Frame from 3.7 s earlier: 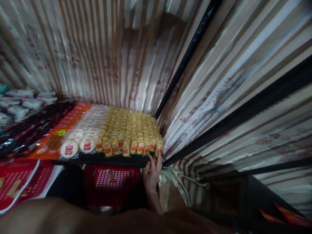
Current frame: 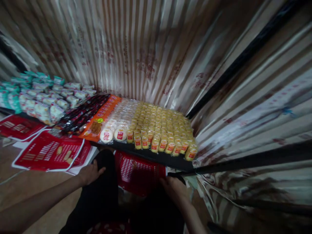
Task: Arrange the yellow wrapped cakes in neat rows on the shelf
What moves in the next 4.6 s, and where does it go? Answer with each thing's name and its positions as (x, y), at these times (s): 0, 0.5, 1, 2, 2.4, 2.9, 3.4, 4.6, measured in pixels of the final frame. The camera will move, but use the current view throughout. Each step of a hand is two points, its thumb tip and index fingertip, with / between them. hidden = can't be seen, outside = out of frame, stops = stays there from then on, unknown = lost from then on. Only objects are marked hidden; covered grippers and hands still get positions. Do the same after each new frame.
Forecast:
left hand: (102, 166)/(98, 160) (99, 169)/(96, 164) (142, 165)/(147, 160) (152, 156)/(158, 154) (171, 162)/(177, 162) (187, 161)/(191, 164) (187, 162)/(192, 165) (185, 162)/(191, 161)
right hand: (162, 180)/(164, 185) (171, 193)/(175, 195) (153, 159)/(154, 149) (158, 156)/(156, 149) (174, 164)/(174, 156) (185, 164)/(186, 158) (184, 165)/(186, 157) (184, 164)/(185, 155)

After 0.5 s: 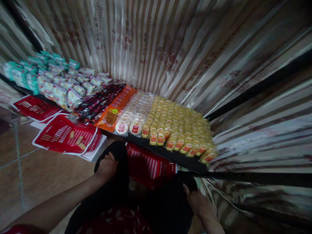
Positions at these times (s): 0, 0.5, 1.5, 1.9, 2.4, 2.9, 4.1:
left hand: (115, 160)/(110, 154) (160, 163)/(165, 159) (171, 156)/(176, 155) (192, 166)/(200, 167) (208, 166)/(211, 169) (208, 167)/(214, 171) (206, 167)/(211, 166)
right hand: (184, 193)/(187, 195) (171, 158)/(172, 148) (176, 157)/(174, 149) (195, 167)/(194, 159) (203, 168)/(205, 162) (202, 169)/(204, 161) (201, 167)/(203, 158)

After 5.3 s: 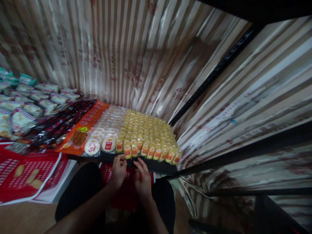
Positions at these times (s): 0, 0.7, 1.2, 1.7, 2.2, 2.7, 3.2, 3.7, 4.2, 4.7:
yellow wrapped cake with red label: (145, 150) (145, 150) (145, 148) (145, 150) (139, 149) stops
left hand: (125, 159)/(125, 156) (123, 155)/(125, 149) (127, 156)/(129, 148) (128, 160)/(132, 149) (126, 165)/(132, 154) (125, 161)/(132, 150) (127, 162)/(133, 152) (119, 158)/(123, 148) (118, 155)/(122, 146) (127, 160)/(132, 153)
right hand: (139, 170)/(133, 162) (135, 154)/(140, 146) (139, 158)/(141, 149) (137, 160)/(139, 149) (136, 160)/(136, 150) (135, 161)/(137, 151) (135, 161)/(136, 151) (135, 158)/(136, 153) (134, 153)/(138, 152) (137, 154)/(138, 152)

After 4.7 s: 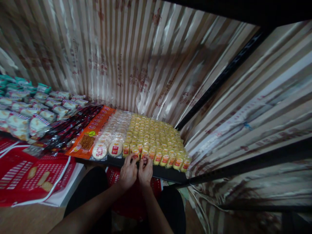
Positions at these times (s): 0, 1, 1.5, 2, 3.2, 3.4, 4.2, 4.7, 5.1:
left hand: (133, 166)/(139, 159) (136, 165)/(140, 156) (136, 166)/(142, 157) (135, 167)/(145, 162) (142, 171)/(146, 161) (143, 173)/(147, 161) (143, 171)/(148, 160) (141, 163)/(148, 160) (141, 165)/(148, 161)
right hand: (143, 160)/(144, 157) (144, 166)/(144, 156) (145, 166)/(145, 157) (147, 165)/(147, 158) (130, 138)/(131, 130) (131, 136)/(133, 130) (135, 128)/(139, 123) unknown

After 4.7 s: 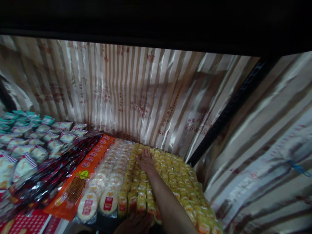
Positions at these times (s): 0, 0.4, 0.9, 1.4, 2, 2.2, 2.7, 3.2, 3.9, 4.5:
left hand: (142, 229)/(153, 222) (142, 233)/(153, 225) outside/(151, 225) outside/(152, 225) outside/(152, 225) outside/(151, 226) outside/(152, 227) outside/(151, 227) outside/(150, 228) outside/(147, 232)

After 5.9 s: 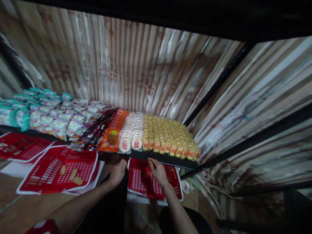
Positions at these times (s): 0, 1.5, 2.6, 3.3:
left hand: (125, 164)/(127, 166) (124, 146)/(121, 134) (121, 134)/(121, 130) (126, 130)/(126, 127)
right hand: (151, 162)/(147, 159) (134, 149)/(132, 143) (129, 141)/(132, 135) (130, 141)/(134, 135)

